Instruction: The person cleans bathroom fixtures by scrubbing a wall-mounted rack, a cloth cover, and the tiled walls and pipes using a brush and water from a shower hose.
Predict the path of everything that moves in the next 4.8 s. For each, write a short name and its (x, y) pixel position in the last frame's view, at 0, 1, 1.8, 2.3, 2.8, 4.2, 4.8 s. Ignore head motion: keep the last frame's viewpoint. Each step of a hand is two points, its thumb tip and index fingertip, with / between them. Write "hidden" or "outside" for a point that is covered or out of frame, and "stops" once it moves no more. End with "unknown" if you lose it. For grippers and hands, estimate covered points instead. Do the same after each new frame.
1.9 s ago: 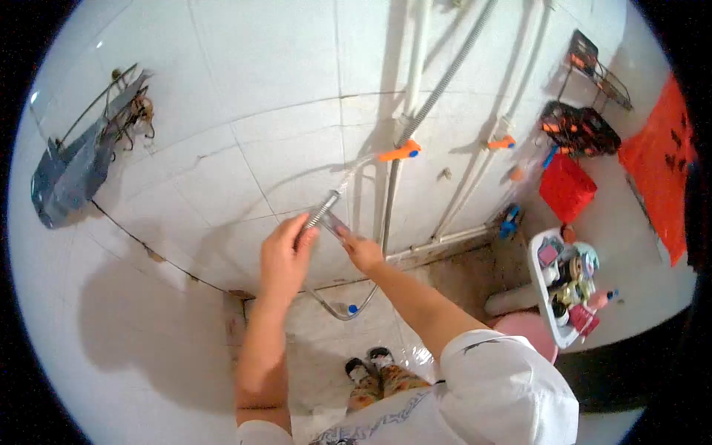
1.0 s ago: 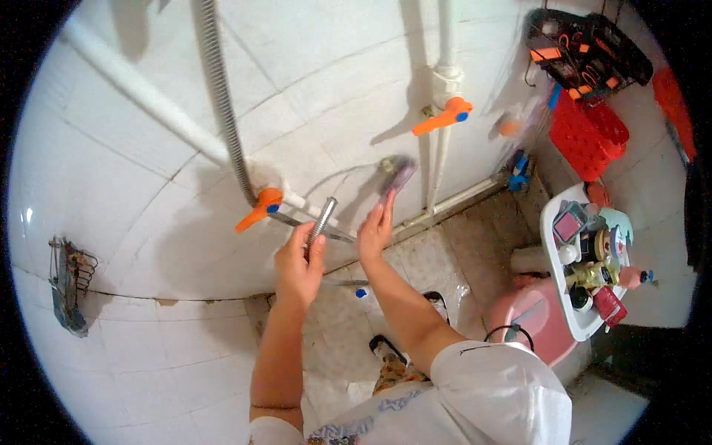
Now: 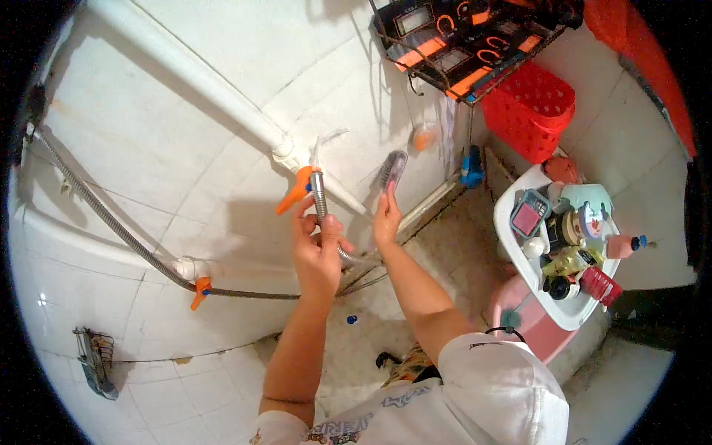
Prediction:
metal shower hose: (320, 201) (193, 102) (39, 191) hidden hidden (96, 344) (104, 358)
purple scrub brush: (393, 172) (312, 70) hidden hidden hidden (45, 255) (84, 295)
left hand: (330, 216)/(314, 198) (203, 122)/(190, 99) (46, 210)/(43, 189) unknown
right hand: (379, 190)/(389, 176) (336, 100)/(326, 71) unknown

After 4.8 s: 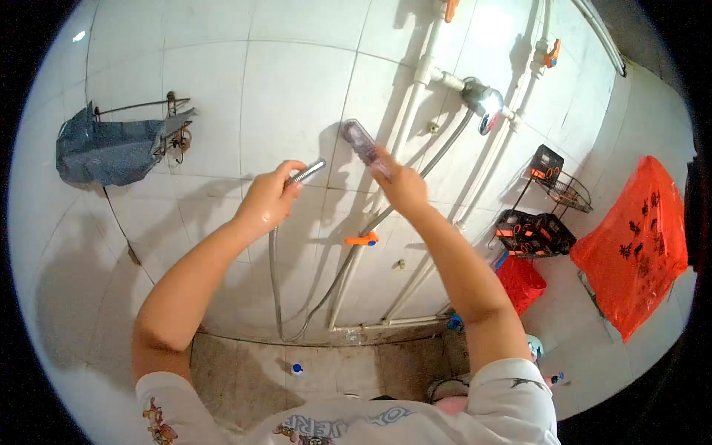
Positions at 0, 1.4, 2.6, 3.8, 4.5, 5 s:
metal shower hose: (305, 172) (306, 136) (459, 153) (407, 217) (382, 265) (380, 264)
purple scrub brush: (360, 144) (356, 111) (477, 133) (394, 238) (388, 256) (401, 264)
left hand: (298, 186)/(302, 174) (303, 149)/(305, 135) (454, 166)/(456, 153) (405, 224)/(408, 211) (382, 273)/(383, 261) (380, 271)/(380, 260)
right hand: (380, 168)/(387, 137) (373, 146)/(367, 118) (461, 160)/(468, 147) (395, 251)/(397, 237) (377, 275)/(387, 265) (403, 283)/(406, 272)

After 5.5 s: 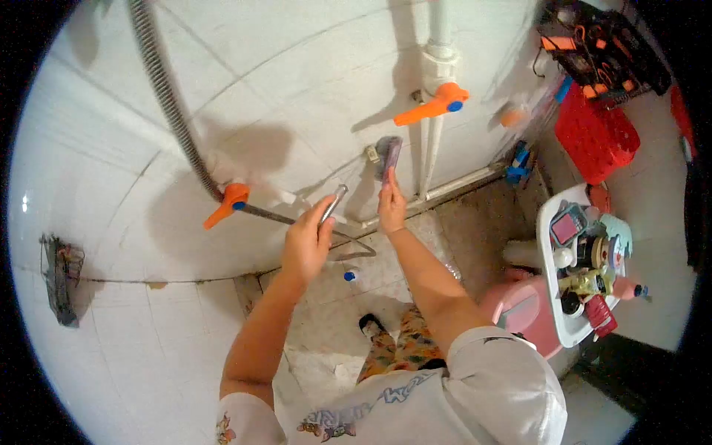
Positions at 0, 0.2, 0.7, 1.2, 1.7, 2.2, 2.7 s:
metal shower hose: (330, 207) (348, 214) (374, 210) (429, 209) (433, 214) (437, 201) (445, 198)
purple scrub brush: (389, 159) (401, 190) (406, 185) (441, 187) (440, 194) (443, 193) (448, 187)
left hand: (331, 220)/(330, 198) (346, 224)/(347, 205) (372, 219)/(373, 202) (425, 221)/(427, 205) (430, 222)/(433, 210) (437, 209)/(439, 198) (441, 204)/(444, 194)
right hand: (385, 190)/(389, 173) (394, 206)/(400, 193) (393, 192)/(403, 189) (438, 202)/(438, 198) (444, 215)/(444, 203) (442, 208)/(445, 199) (442, 200)/(450, 192)

